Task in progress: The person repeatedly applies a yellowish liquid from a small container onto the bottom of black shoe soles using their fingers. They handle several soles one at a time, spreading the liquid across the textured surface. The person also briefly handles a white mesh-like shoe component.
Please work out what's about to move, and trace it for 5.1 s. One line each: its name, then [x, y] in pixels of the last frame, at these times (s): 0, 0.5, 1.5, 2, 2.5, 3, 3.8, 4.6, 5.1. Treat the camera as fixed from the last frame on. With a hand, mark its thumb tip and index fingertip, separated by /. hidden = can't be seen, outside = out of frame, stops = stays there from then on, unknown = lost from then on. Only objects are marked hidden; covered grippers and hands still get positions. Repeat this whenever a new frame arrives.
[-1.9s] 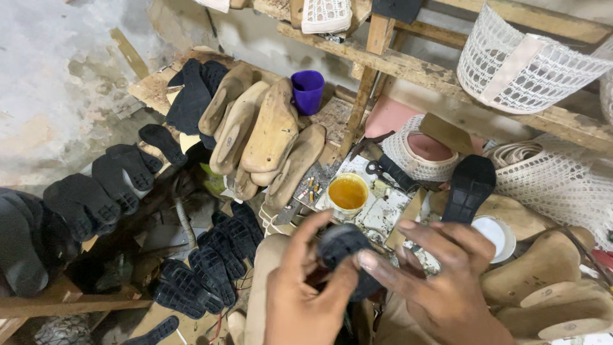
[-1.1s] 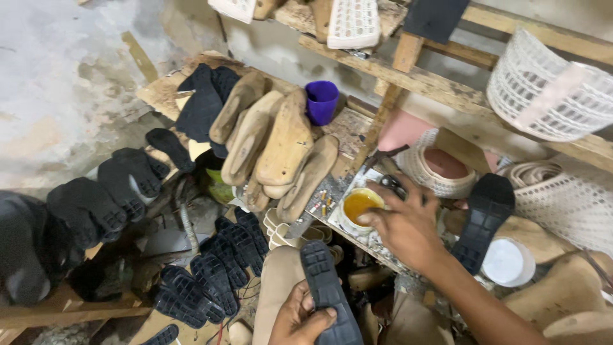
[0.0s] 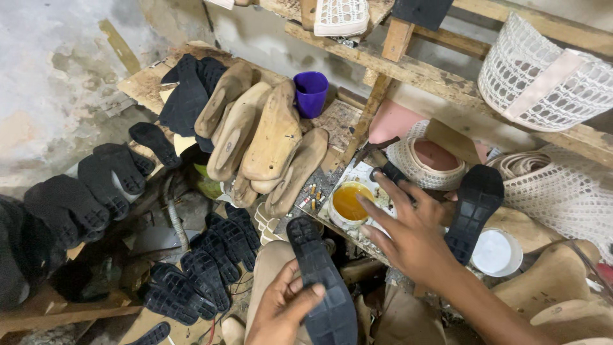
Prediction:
black shoe sole: [321, 283] [339, 283] [341, 271] [316, 248] [304, 244] [270, 236] [365, 293] [366, 305] [345, 262]
left hand: [319, 290]/[319, 260] [339, 317]/[337, 264] [348, 300]/[339, 245] [341, 279]/[309, 214] [327, 274]/[295, 218] [304, 254]/[240, 220] [362, 272]/[365, 237] [368, 288]/[371, 250] [345, 274]/[337, 231]
right hand: [369, 235]/[360, 203] [376, 248]/[358, 229] [393, 273]/[370, 265] [377, 281]/[367, 268] [386, 292]/[367, 276] [361, 316]/[342, 291] [412, 259]/[388, 242] [415, 235]/[391, 234] [363, 246]/[385, 178]

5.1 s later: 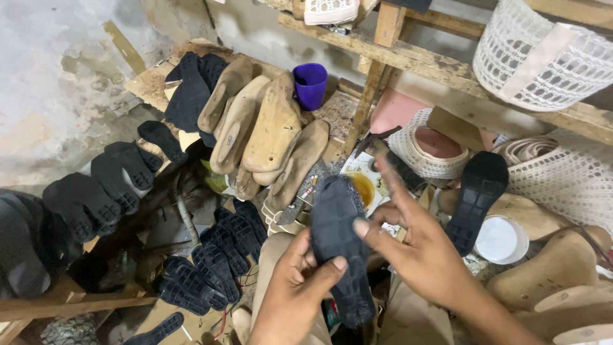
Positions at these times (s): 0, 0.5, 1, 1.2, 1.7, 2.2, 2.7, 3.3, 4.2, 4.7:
black shoe sole: [342, 249] [309, 250] [311, 259] [308, 261] [347, 276] [324, 277] [314, 270] [256, 262] outside [21, 237]
left hand: [341, 261]/[334, 219] [314, 252]/[313, 225] [320, 268]/[313, 239] [319, 276]/[308, 236] [347, 296]/[338, 228] [262, 252]/[331, 234] [267, 255]/[318, 235] [222, 254]/[269, 227] outside [212, 247]/[209, 239]
right hand: [360, 233]/[382, 166] [374, 256]/[341, 254] [354, 209]/[355, 199] [363, 212]/[361, 217] [398, 260]/[339, 271] [395, 255]/[338, 232] [379, 253]/[315, 234] [342, 279]/[307, 274] [457, 235]/[469, 200] [458, 237]/[503, 197]

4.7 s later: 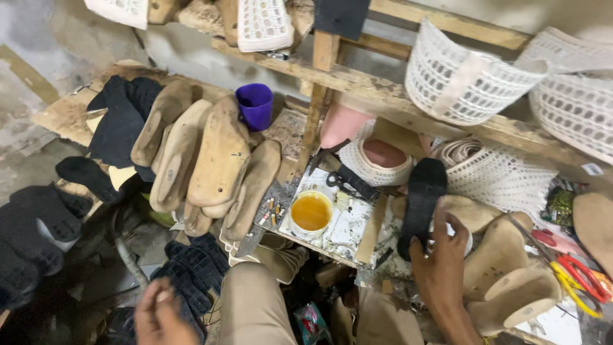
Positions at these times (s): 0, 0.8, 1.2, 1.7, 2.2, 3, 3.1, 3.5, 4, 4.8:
black shoe sole: [421, 206] [275, 301] [278, 316] [321, 292] [309, 298] [259, 283] [258, 281] [299, 302] [318, 316] [293, 312]
left hand: [164, 293]/[159, 285] [269, 304]/[256, 280] [272, 317]/[266, 284] [312, 304]/[308, 266] [304, 311]/[295, 266] [305, 301]/[234, 273] [301, 301]/[234, 272] [308, 305]/[260, 262] [324, 314]/[305, 274] [300, 341]/[275, 287]
right hand: [415, 242]/[447, 199] [321, 246]/[320, 210] [328, 221]/[317, 206] [371, 291]/[338, 282] [354, 302]/[335, 304] [352, 321]/[340, 318] [349, 319]/[335, 320] [381, 297]/[363, 287] [370, 283]/[355, 246] [324, 220]/[323, 217]

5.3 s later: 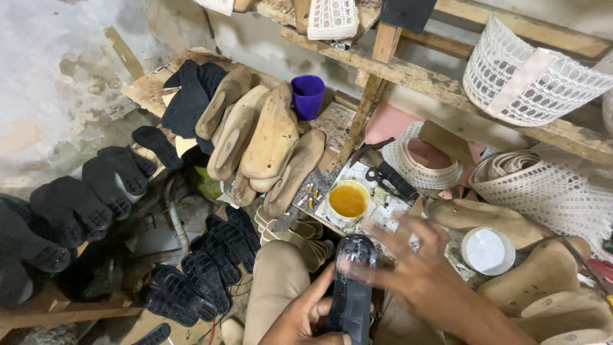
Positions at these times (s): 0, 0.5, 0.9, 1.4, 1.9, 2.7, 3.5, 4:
black shoe sole: [351, 292] [339, 289] [325, 279] [331, 271] [334, 277] [318, 260] [274, 228] [313, 254]
left hand: [348, 336]/[337, 258] [334, 335]/[328, 258] [328, 300]/[318, 254] [336, 314]/[323, 250] [345, 311]/[325, 246] [335, 286]/[305, 227] [303, 243]/[256, 208] [317, 227]/[304, 198]
right hand: [387, 272]/[347, 262] [391, 279]/[355, 283] [351, 222]/[345, 199] [370, 264]/[341, 251] [382, 277]/[358, 272] [383, 290]/[364, 282] [365, 289]/[344, 264] [367, 216]/[370, 208]

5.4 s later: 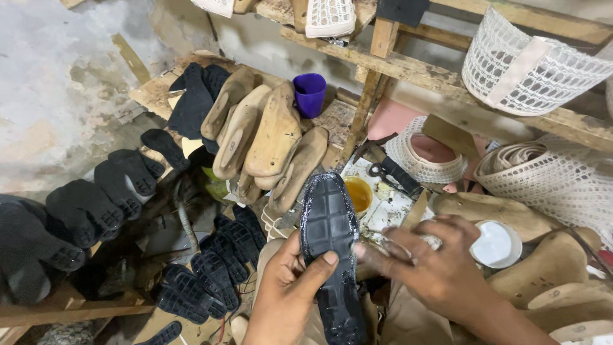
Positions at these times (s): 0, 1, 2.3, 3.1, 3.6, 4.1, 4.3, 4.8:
black shoe sole: [331, 257] [336, 276] [319, 272] [232, 256] [119, 195] hidden hidden hidden
left hand: [332, 257]/[332, 231] [335, 296]/[323, 235] [263, 249]/[315, 229] [189, 254]/[212, 235] [86, 182]/[96, 178] [188, 226]/[188, 233] [208, 249]/[203, 252] [448, 191]/[447, 165]
right hand: [390, 265]/[357, 257] [380, 258]/[341, 244] [359, 309]/[317, 309] [409, 249]/[407, 214] [453, 256]/[457, 225] [460, 240]/[483, 204] [455, 232]/[479, 194] [447, 298]/[470, 260]

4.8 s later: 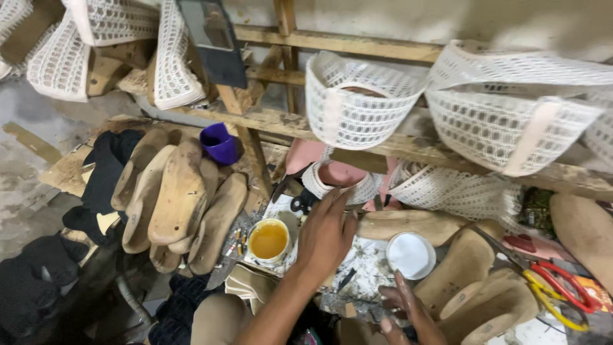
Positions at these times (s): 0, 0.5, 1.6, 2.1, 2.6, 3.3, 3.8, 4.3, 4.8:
white mesh shoe upper: [342, 182] [354, 193] [412, 302] outside [230, 324] outside [240, 318] [260, 301] [245, 315]
left hand: [349, 217]/[344, 192] [353, 212]/[350, 199] outside/[295, 321] outside/[286, 322] outside/[281, 327] [241, 343]/[231, 324] [221, 296]/[214, 270] [230, 295]/[231, 266] [230, 299]/[223, 267]
right hand: [387, 318]/[401, 273] [411, 326]/[427, 284] outside/[500, 273] outside/[510, 300] outside/[391, 275] [268, 270]/[264, 234] [276, 258]/[282, 246] [298, 280]/[263, 274] [291, 299]/[261, 297]

